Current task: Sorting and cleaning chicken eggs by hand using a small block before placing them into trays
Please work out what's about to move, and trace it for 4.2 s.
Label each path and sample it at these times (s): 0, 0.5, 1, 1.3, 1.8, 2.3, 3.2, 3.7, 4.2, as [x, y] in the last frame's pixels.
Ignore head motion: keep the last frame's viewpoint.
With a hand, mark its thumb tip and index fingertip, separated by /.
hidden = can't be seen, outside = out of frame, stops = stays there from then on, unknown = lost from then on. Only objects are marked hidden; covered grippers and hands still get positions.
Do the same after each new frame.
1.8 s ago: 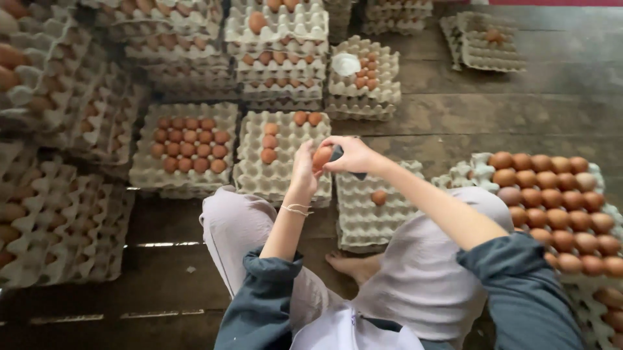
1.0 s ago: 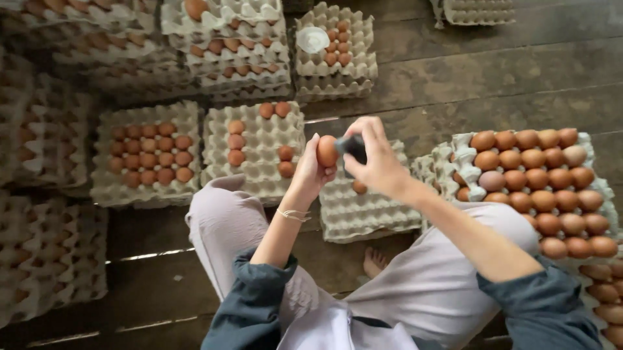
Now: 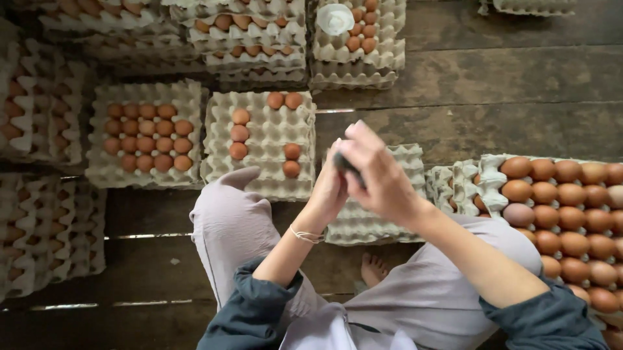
brown egg: [344, 161] [345, 159] [346, 157] [343, 157] [337, 157] [333, 164] [257, 177] [259, 190] [255, 205]
small dark grey cleaning block: [348, 166] [347, 158] [358, 144] [339, 166] [352, 153] [344, 152] [268, 177] [262, 183] [245, 210]
left hand: [334, 131]/[352, 160] [329, 131]/[342, 146] [333, 136]/[339, 150] [324, 138]/[342, 149] [327, 135]/[335, 142] [323, 145]/[325, 146] [239, 165]/[247, 169] [243, 181]/[247, 179] [233, 188]/[246, 185]
right hand: [347, 167]/[344, 139] [344, 163]/[341, 132] [356, 149]/[352, 123] [340, 168]/[332, 139] [348, 163]/[347, 130] [342, 155]/[334, 132] [270, 187]/[261, 156] [258, 184]/[247, 165] [246, 215]/[222, 194]

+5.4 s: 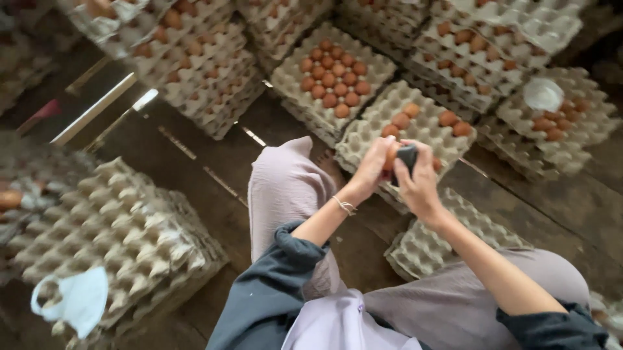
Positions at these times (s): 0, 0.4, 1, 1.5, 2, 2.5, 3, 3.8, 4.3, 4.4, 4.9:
brown egg: [391, 157] [366, 155] [358, 151] [362, 149] [360, 152] [347, 148] [315, 180] [289, 194] [354, 167] [370, 160] hidden
small dark grey cleaning block: [406, 159] [379, 156] [369, 145] [369, 139] [366, 145] [360, 152] [320, 172] [294, 188] [364, 159] [397, 148] [405, 179]
left hand: [392, 135]/[395, 145] [368, 133]/[370, 141] [359, 132]/[359, 140] [360, 129]/[364, 139] [358, 124]/[369, 133] [340, 128]/[351, 137] [306, 162]/[310, 168] [276, 181]/[280, 182] [349, 157]/[354, 164] [378, 149]/[373, 152] [399, 159]/[408, 174]
right hand: [395, 159]/[404, 137] [371, 161]/[375, 137] [362, 150]/[366, 129] [363, 144]/[365, 124] [362, 151]/[363, 124] [353, 159]/[355, 135] [315, 174]/[305, 151] [291, 196]/[282, 169] [358, 165]/[368, 125] [385, 154]/[409, 112] [398, 181]/[409, 150]

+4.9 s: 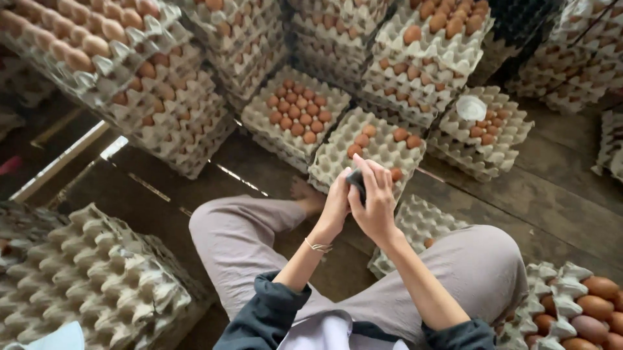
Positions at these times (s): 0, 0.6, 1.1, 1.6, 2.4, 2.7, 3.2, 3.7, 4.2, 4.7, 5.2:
brown egg: hidden hidden [328, 187] [311, 199] [380, 184] [436, 171] [506, 171] [516, 191] [490, 243] [472, 252] [460, 246]
small dark grey cleaning block: [356, 184] [346, 195] [346, 192] [329, 193] [380, 186] [420, 185] [484, 204] [479, 222] [458, 260] [444, 269] [455, 240]
left hand: [349, 168]/[360, 180] [339, 175]/[343, 185] [336, 176]/[336, 181] [315, 186]/[316, 190] [368, 167]/[373, 182] [415, 165]/[409, 178] [452, 172]/[447, 186] [458, 196]/[439, 200] [454, 201]/[446, 199] [443, 210]/[433, 206] [433, 215]/[424, 215]
right hand: [351, 187]/[355, 158] [344, 198]/[345, 172] [342, 196]/[347, 172] [326, 199]/[325, 177] [374, 185]/[379, 162] [423, 177]/[419, 164] [473, 200]/[477, 174] [457, 222]/[462, 204] [448, 263]/[458, 257] [436, 272]/[448, 267] [447, 245]/[459, 245]

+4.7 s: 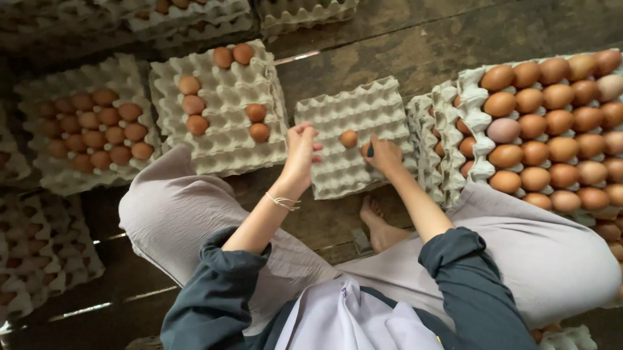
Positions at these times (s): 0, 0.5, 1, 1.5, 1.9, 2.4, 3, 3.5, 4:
brown egg: [368, 152] [355, 155] stops
small dark grey cleaning block: [371, 150] [363, 116] [269, 107] [214, 105] [212, 98] [214, 96] [285, 106] [253, 120] [251, 115]
pinkish brown egg: [193, 104] [193, 104] [193, 104] [193, 104] [203, 91] [195, 98] [244, 115] hidden hidden
left hand: [316, 129]/[309, 124] [315, 136]/[311, 135] [276, 154]/[281, 156] [234, 148]/[237, 146] [229, 143]/[232, 140] [218, 134]/[223, 135] [224, 104]/[249, 107] [238, 109]/[251, 110] [231, 107]/[236, 110]
right hand: [367, 159]/[373, 145] [359, 128]/[369, 116] [265, 121]/[259, 99] [216, 112]/[202, 94] [219, 103]/[205, 93] [211, 111]/[195, 85] [264, 107]/[263, 73] [237, 119]/[241, 112] [242, 121]/[235, 99]

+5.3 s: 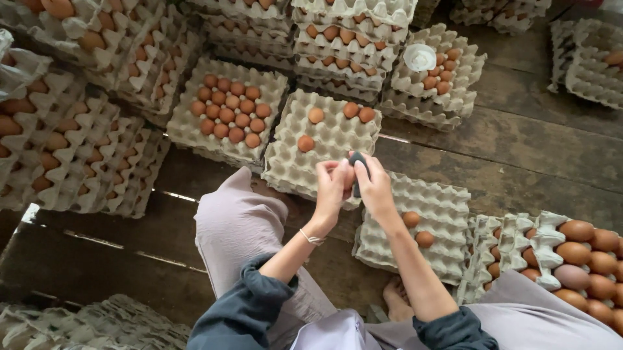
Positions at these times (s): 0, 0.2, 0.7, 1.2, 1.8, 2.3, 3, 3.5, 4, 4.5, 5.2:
small dark grey cleaning block: [357, 168] [351, 172] [363, 166] [349, 167] [344, 174] [342, 179] [335, 188] [329, 186] [362, 206] [376, 213] [376, 208]
pinkish brown egg: [349, 176] [350, 176] [353, 177] [346, 179] [337, 181] [332, 174] hidden hidden [349, 206] [366, 225] [365, 220]
left hand: [343, 159]/[339, 165] [333, 152]/[333, 159] [348, 161]/[346, 165] [337, 164]/[348, 170] [331, 160]/[336, 170] [324, 158]/[330, 167] [326, 169]/[327, 179] [321, 168]/[324, 177] [349, 189]/[347, 199] [365, 209]/[358, 217] [363, 204]/[360, 214]
right hand: [355, 164]/[349, 151] [344, 172]/[344, 153] [359, 166]/[355, 149] [348, 170]/[346, 151] [341, 173]/[339, 153] [337, 178]/[334, 157] [332, 190]/[334, 172] [324, 191]/[330, 176] [356, 206]/[359, 192] [372, 213]/[372, 200] [371, 208]/[369, 194]

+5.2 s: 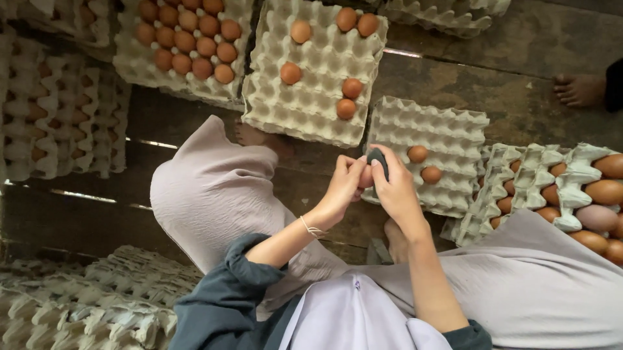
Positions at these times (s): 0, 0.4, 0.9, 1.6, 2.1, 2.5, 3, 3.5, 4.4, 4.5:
small dark grey cleaning block: [378, 162] [372, 172] [374, 169] [375, 168] [375, 166] [373, 169] [367, 172] [366, 171] [362, 151] [369, 149]
pinkish brown egg: [366, 175] [359, 178] [361, 177] [363, 178] [364, 179] [362, 181] [355, 176] [355, 175] [355, 164] [357, 162]
left hand: [363, 157]/[361, 167] [356, 155]/[356, 166] [360, 154]/[359, 166] [362, 155]/[357, 165] [362, 157]/[362, 169] [361, 161]/[363, 169] [352, 149]/[352, 160] [352, 150]/[352, 161] [350, 143]/[356, 156] [350, 142]/[355, 154]
right hand: [372, 164]/[369, 146] [363, 174]/[359, 155] [367, 170]/[363, 150] [368, 168]/[364, 148] [368, 167]/[363, 147] [367, 169]/[363, 147] [359, 170]/[356, 148] [358, 170]/[356, 148] [361, 153]/[356, 135] [367, 152]/[362, 135]

